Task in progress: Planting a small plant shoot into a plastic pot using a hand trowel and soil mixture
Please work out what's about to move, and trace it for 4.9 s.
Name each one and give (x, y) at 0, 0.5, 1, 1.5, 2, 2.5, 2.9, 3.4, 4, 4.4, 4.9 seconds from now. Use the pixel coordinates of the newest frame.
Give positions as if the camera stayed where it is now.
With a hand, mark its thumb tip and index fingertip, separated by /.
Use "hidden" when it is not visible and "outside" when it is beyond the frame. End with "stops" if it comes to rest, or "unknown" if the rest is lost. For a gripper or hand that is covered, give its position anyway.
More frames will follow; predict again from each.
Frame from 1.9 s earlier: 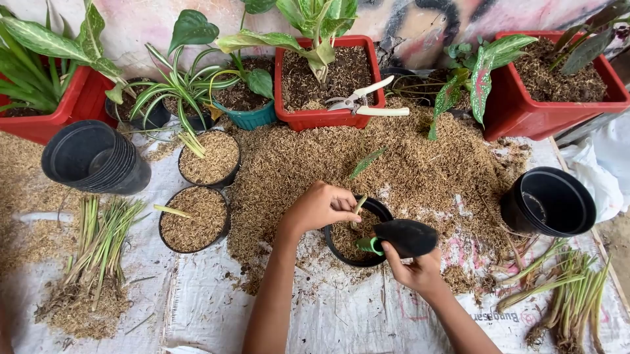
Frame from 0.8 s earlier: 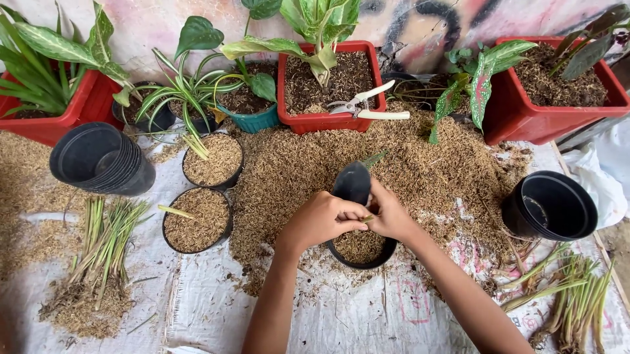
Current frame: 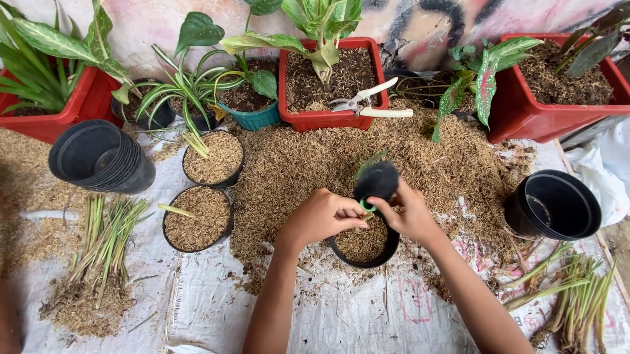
black hand trowel with green handle: (374, 187) (365, 179) (354, 182) (384, 188) (406, 208) (402, 221) (379, 240) (367, 243) (389, 232) (394, 230) (402, 218)
left hand: (361, 223)/(365, 220) (361, 225)/(365, 223) (361, 224)/(367, 220) (361, 222)/(365, 219) (358, 219)/(362, 214) (360, 215)/(362, 209) (359, 211)/(363, 204) stops
right hand: (367, 197)/(372, 185) (359, 194)/(362, 177) (350, 197)/(356, 190) (374, 198)/(384, 192) (395, 217)/(402, 209) (391, 229)/(397, 224) (365, 247)/(370, 241) (358, 251)/(361, 245) (372, 237)/(377, 233) (376, 235)/(381, 235) (385, 226)/(392, 226)

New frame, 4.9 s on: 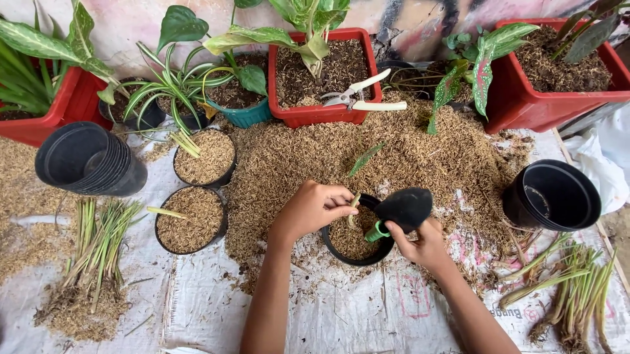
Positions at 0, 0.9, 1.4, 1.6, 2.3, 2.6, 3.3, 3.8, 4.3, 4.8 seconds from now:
black hand trowel with green handle: (399, 212) (421, 199) (441, 177) (431, 203) (433, 199) (435, 195) (413, 196) (389, 203) (393, 197) (411, 206)
right hand: (382, 221)/(388, 221) (403, 200)/(406, 206) (433, 193)/(436, 177) (426, 219)/(427, 214) (438, 213)/(434, 195) (439, 203)/(440, 188) (425, 199)/(422, 190) (411, 208)/(402, 203) (421, 202)/(413, 198) (430, 212)/(423, 207)

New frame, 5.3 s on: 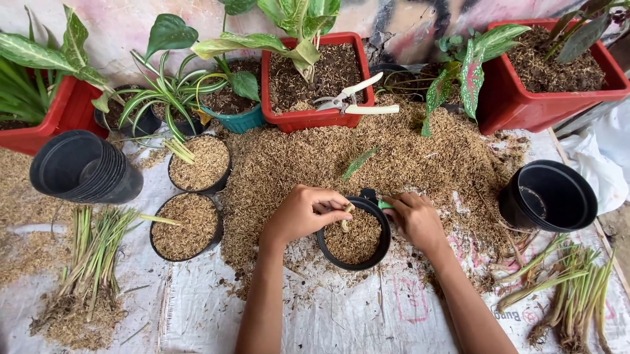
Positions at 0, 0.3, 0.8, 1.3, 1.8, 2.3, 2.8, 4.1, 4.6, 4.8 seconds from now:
black hand trowel with green handle: (372, 199) (377, 196) (387, 192) (386, 206) (400, 205) (394, 196) (390, 190) (395, 213) (393, 229) (393, 225)
left hand: (345, 218)/(348, 209) (345, 218)/(348, 209) (345, 218)/(347, 208) (342, 219)/(345, 211) (341, 219)/(343, 212) (337, 228)/(336, 200) (327, 216)/(334, 200) (337, 228)/(341, 223) (343, 220)/(347, 216) (340, 221)/(345, 215)
right hand: (386, 213)/(384, 204) (389, 208)/(387, 197) (409, 203)/(408, 192) (419, 212)/(411, 203) (418, 210)/(419, 208) (414, 207)/(415, 201) (407, 201)/(407, 192) (436, 219)/(417, 206) (440, 229)/(415, 218) (441, 223)/(416, 217)

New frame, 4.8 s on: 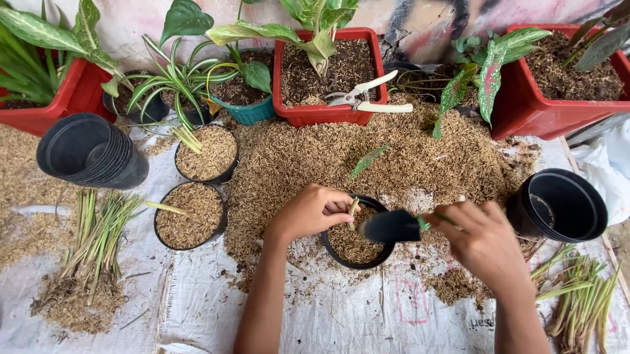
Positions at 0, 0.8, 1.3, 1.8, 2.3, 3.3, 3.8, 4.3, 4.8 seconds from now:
black hand trowel with green handle: (402, 226) (394, 210) (394, 211) (421, 196) (423, 201) (416, 191) (402, 203) (425, 209) (403, 209)
left hand: (349, 220)/(354, 214) (352, 221)/(357, 215) (352, 221)/(355, 216) (349, 222)/(351, 215) (329, 220)/(336, 202) (333, 217)/(347, 201) (331, 213)/(340, 200) (330, 223)/(331, 209) (333, 208)/(345, 196)
right hand: (451, 228)/(426, 220) (430, 211)/(424, 211) (425, 217)/(424, 215) (444, 208)/(445, 205) (445, 213)/(445, 210) (430, 201)/(430, 194) (433, 214)/(429, 208) (447, 222)/(446, 215) (422, 224)/(422, 218)

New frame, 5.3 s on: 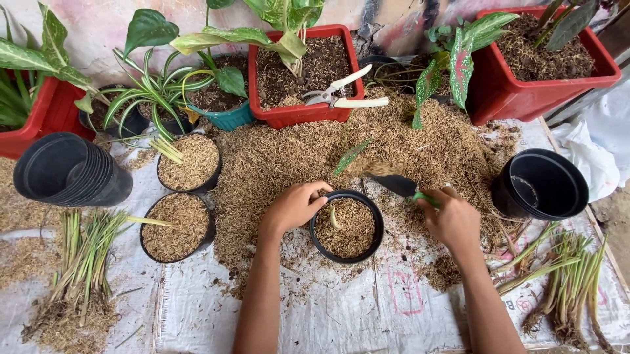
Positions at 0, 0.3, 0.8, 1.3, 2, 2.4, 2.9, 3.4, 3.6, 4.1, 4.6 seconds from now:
black hand trowel with green handle: (405, 188) (402, 182) (404, 183) (402, 183) (374, 209) (380, 200) (444, 175) (399, 173) (417, 184) (413, 229) (384, 244)
small pale green plant shoot: (334, 217) (341, 225) (341, 230) (343, 235) (345, 227) (345, 227) (345, 227) (345, 227) (352, 210) (359, 195) (354, 186)
left hand: (320, 203)/(330, 195) (318, 212)/(328, 199) (318, 208)/(326, 197) (323, 205)/(328, 197) (321, 204)/(328, 196) (319, 208)/(327, 199) (324, 201)/(333, 191) (345, 240)/(350, 220) (352, 226)/(353, 217) (354, 210)/(357, 204) (353, 203)/(354, 196)
right hand: (418, 200)/(421, 194) (410, 193)/(414, 186) (413, 194)/(418, 185) (415, 194)/(418, 185) (411, 215)/(403, 207) (421, 209)/(409, 200) (415, 208)/(418, 183) (387, 187)/(397, 168) (393, 194)/(409, 177) (385, 221)/(398, 209) (370, 232)/(375, 234)

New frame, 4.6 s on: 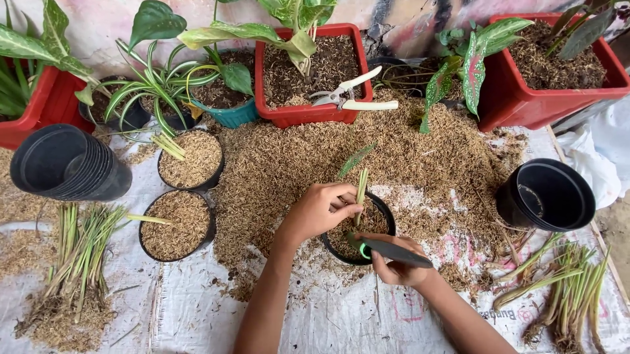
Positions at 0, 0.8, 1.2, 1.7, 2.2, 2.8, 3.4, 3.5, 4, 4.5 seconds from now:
black hand trowel with green handle: (388, 252) (382, 249) (377, 231) (396, 231) (414, 222) (405, 209) (393, 206) (400, 206) (390, 191) (389, 184)
small pale green plant shoot: (361, 194) (362, 196) (364, 195) (359, 202) (359, 209) (357, 210) (357, 210) (357, 210) (354, 215) (354, 215)
left hand: (357, 209)/(359, 202) (358, 211)/(360, 201) (358, 211)/(361, 201) (355, 218)/(357, 210) (355, 227)/(355, 220) (353, 227)/(355, 220) (353, 228)/(356, 220) (353, 229)/(356, 220) (340, 219)/(340, 195) (334, 204)/(350, 192)
right hand: (374, 239)/(379, 242) (367, 245)/(374, 245) (360, 235)/(368, 234) (369, 233)/(377, 230) (389, 223)/(394, 224) (385, 212)/(394, 214) (377, 214)/(389, 213) (382, 212)/(391, 210) (380, 199)/(391, 193) (378, 194)/(388, 185)

